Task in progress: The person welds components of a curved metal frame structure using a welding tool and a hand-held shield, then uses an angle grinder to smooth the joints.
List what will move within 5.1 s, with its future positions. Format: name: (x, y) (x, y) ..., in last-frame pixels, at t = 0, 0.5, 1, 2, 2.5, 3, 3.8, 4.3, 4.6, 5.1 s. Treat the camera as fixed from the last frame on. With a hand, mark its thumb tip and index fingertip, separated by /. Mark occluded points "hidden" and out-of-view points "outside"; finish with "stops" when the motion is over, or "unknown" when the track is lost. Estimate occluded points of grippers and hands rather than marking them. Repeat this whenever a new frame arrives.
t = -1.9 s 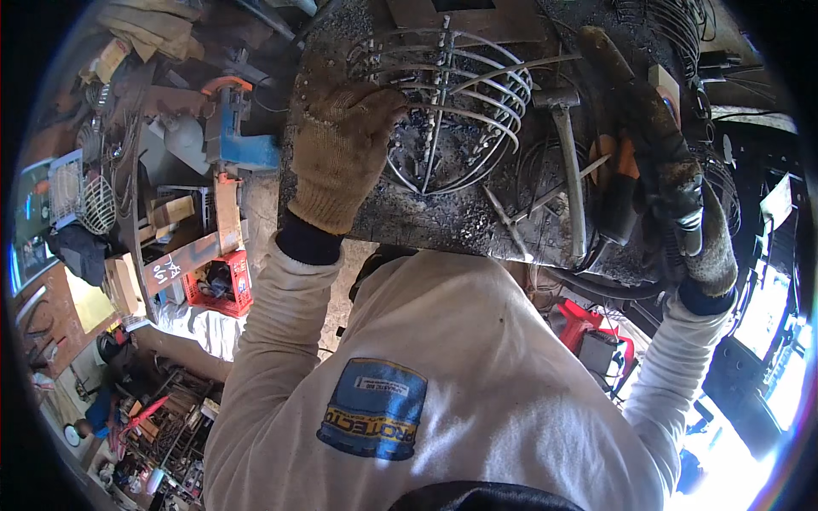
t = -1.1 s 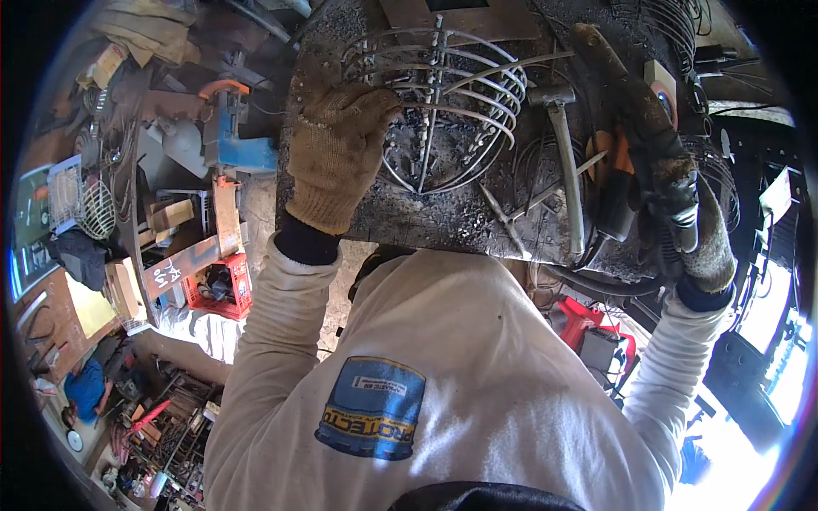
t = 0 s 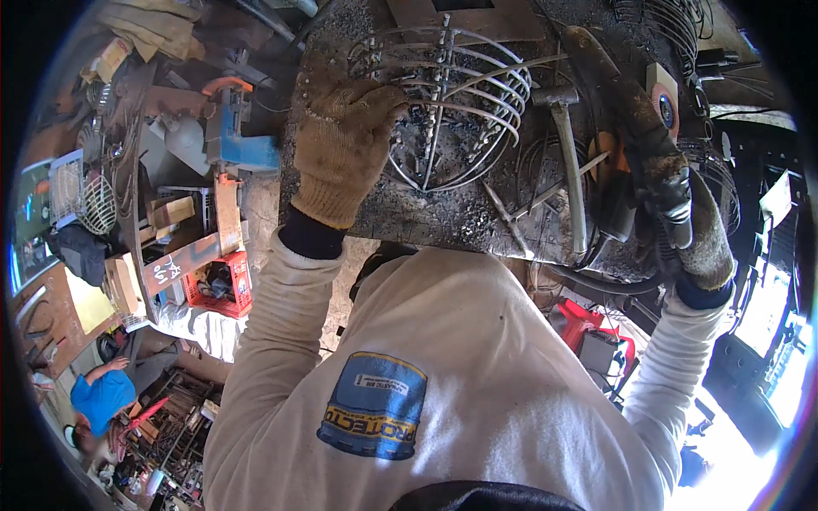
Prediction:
welding electrode holder: (639, 124) (636, 122) (635, 122) (650, 129) (636, 129) (630, 129) (649, 131) (643, 138) (648, 134) (667, 194)
left hand: (397, 108)/(396, 93) (398, 106)/(397, 92) (404, 105)/(399, 92) (394, 113)/(396, 93) (397, 107)/(402, 94) (395, 105)/(394, 94) (385, 109)/(388, 98) (317, 152)/(321, 134) (307, 192)/(322, 175) outside
right hand: (654, 197)/(645, 154) (655, 189)/(641, 156) (651, 195)/(639, 160) (673, 206)/(669, 165) (644, 206)/(634, 143) (637, 209)/(630, 146) (652, 223)/(651, 163) (650, 203)/(638, 161) (648, 208)/(642, 164) (646, 246)/(644, 219)

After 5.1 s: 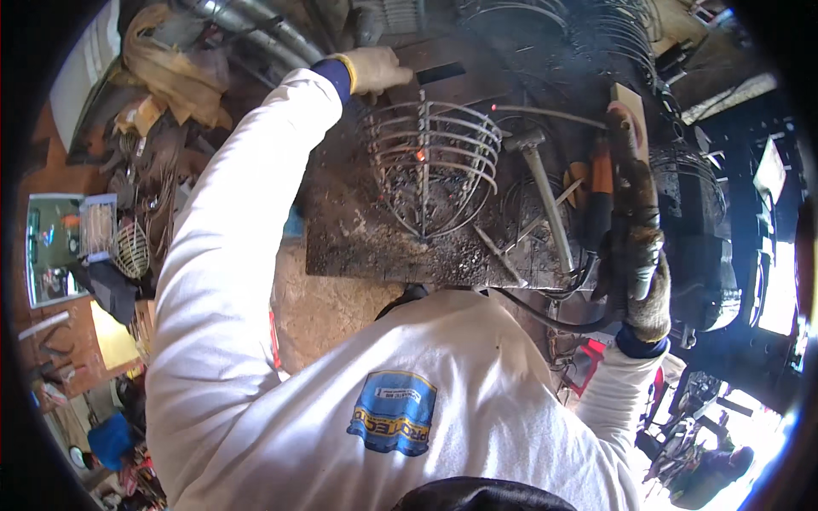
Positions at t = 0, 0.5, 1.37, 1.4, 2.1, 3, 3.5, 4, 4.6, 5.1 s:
welding electrode holder: (635, 198) (631, 244) (674, 262) (672, 258) (602, 261) (595, 168) (576, 178) (588, 208) (562, 175) (595, 232)
hand-held welding shield: (440, 73) (441, 71) (447, 91) (453, 151) (421, 326) (355, 265) (313, 257) (421, 228) (315, 238) (427, 220)
left hand: (414, 75)/(397, 63) (419, 93)/(414, 35) (346, 12)/outside (347, 70)/(342, 21) (384, 380)/(369, 353) (309, 356)/(269, 323) (276, 360)/(241, 325) (333, 330)/(296, 292) (261, 356)/(235, 318) (309, 334)/(303, 301)
right hand: (626, 250)/(621, 228) (616, 285)/(622, 246) (644, 265)/(661, 237) (639, 265)/(655, 236) (539, 301)/(562, 260) (602, 219)/(589, 193) (583, 230)/(577, 178) (566, 230)/(562, 175) (569, 224)/(561, 172) (574, 213)/(560, 182)

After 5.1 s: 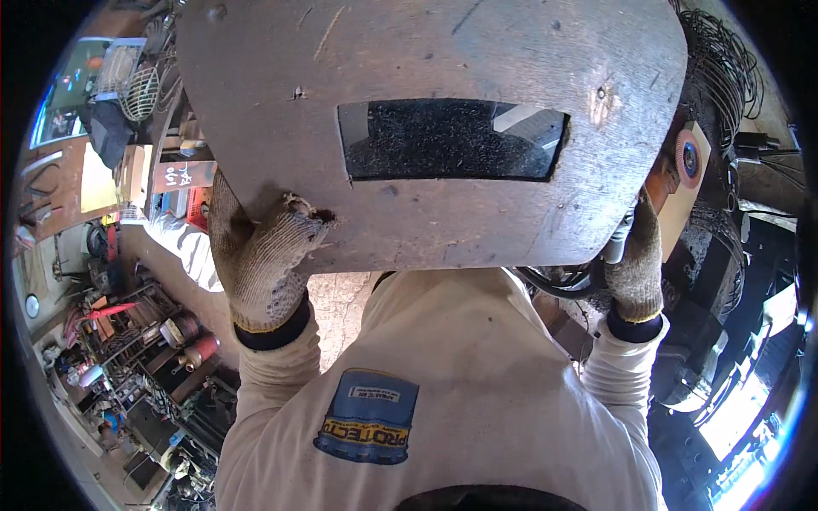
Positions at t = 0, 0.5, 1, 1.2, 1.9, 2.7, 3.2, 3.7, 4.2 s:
welding electrode holder: (619, 236) (619, 236) (618, 230) (616, 234) (637, 161) (606, 158) (618, 159) (658, 266) (656, 492)
hand-held welding shield: (441, 128) (454, 128) (453, 129) (454, 129) (337, 102) (234, 121) (252, 116) (255, 84) (364, 41)
left hand: (259, 205)/(270, 169) (278, 206)/(282, 134) (225, 182)/(250, 148) (222, 202)/(251, 161) (227, 219)/(203, 184) (163, 233)/(155, 201) (177, 226)/(170, 194) (179, 187)/(178, 158) (242, 100)/(256, 74)
right hand: (608, 203)/(604, 167) (603, 201)/(611, 168) (599, 214)/(598, 182) (602, 213)/(598, 184) (633, 203)/(609, 188) (583, 207)/(604, 155) (590, 208)/(610, 158) (616, 290)/(651, 231) (646, 465)/(666, 462)

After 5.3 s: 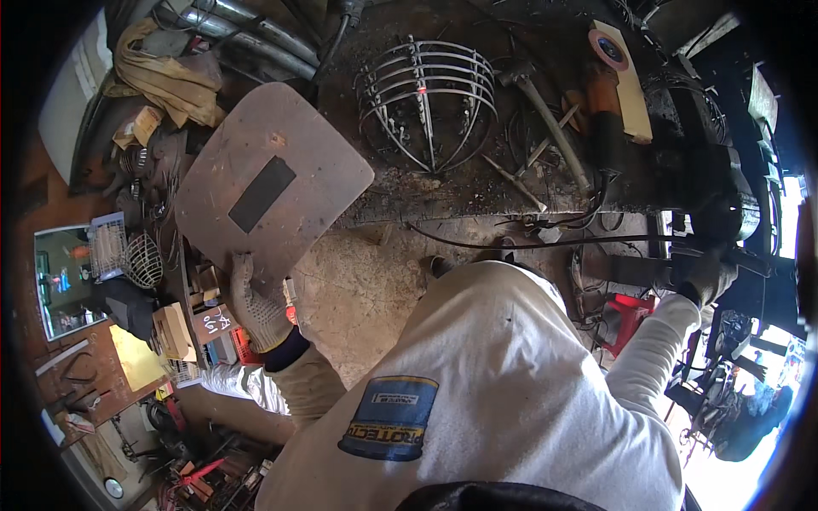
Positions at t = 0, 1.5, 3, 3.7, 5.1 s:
hand-held welding shield: (268, 187) (430, 21) (446, 39) stops
metal-handled hammer: (551, 124) (551, 124) (551, 124) (538, 113) (566, 77)
left hand: (240, 262)/(234, 243) (394, 0)/(391, 14) (360, 145)/(354, 135) (385, 190)/(384, 176) (473, 221)/(476, 187)
right hand: (727, 239)/(733, 251) (499, 122)/(505, 119) (522, 128)/(529, 123) (559, 158)/(569, 138) (537, 137)/(519, 147)

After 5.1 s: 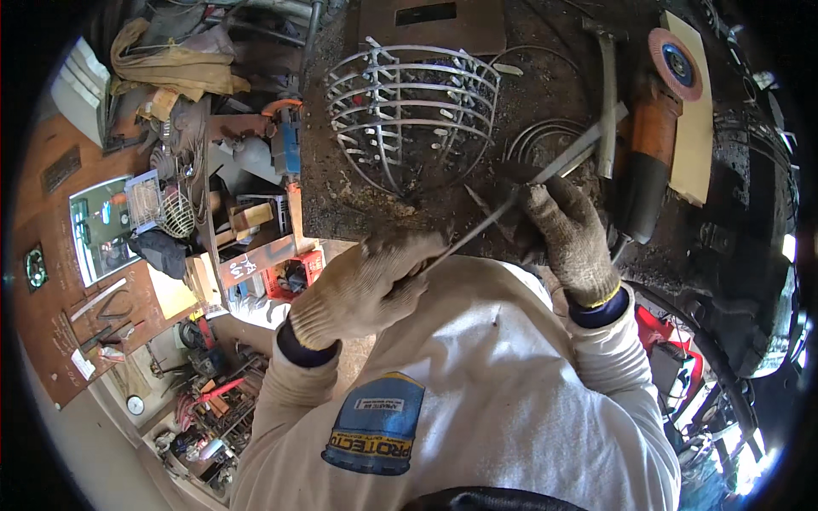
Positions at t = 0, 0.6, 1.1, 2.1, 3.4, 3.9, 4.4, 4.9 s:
long thin metal file: (518, 195) (364, 224) (379, 202) (407, 186) (411, 178) (410, 175) (409, 168) (399, 183)
left hand: (421, 279)/(434, 242) (339, 330)/(336, 288) (345, 331)/(344, 287) (367, 307)/(371, 251) (377, 304)/(378, 258) (375, 302)/(376, 247) (364, 286)/(375, 237) (372, 261)/(376, 222)
right hand: (527, 188)/(510, 188) (492, 163)/(497, 150) (499, 148)/(506, 134) (497, 147)/(507, 138) (492, 209)/(493, 187) (485, 241)/(480, 221) (529, 254)/(525, 237) (619, 314)/(634, 299)

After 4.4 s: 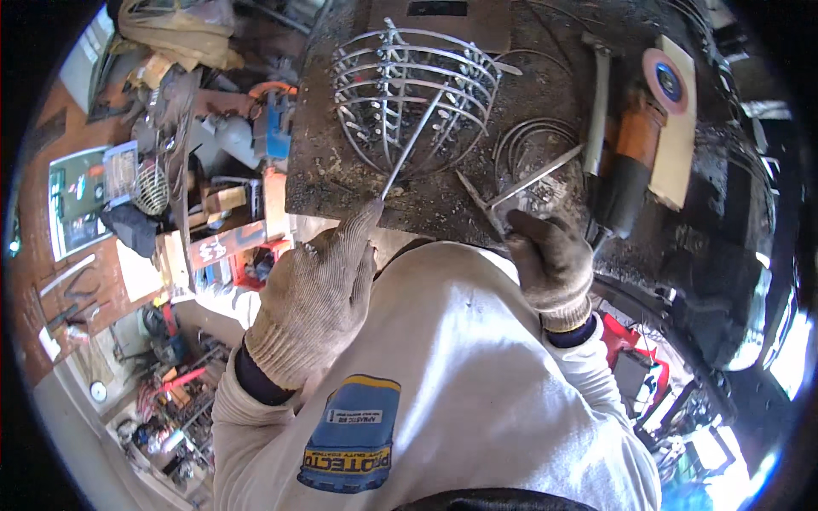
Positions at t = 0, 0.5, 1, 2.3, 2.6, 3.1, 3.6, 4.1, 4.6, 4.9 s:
left hand: (353, 258)/(370, 207) (365, 232)/(374, 192) (345, 246)/(358, 212) (347, 255)/(366, 207) (352, 246)/(364, 204) (359, 236)/(372, 197) (356, 256)/(361, 213) stops
right hand: (516, 240)/(514, 222) (598, 306)/(612, 292) (515, 206)/(525, 182) (484, 159)/(490, 125) (506, 163)/(524, 121) (555, 268)/(566, 249) (665, 319)/(681, 315) (615, 312)/(625, 298) (497, 150)/(508, 137) (484, 133)/(498, 123)

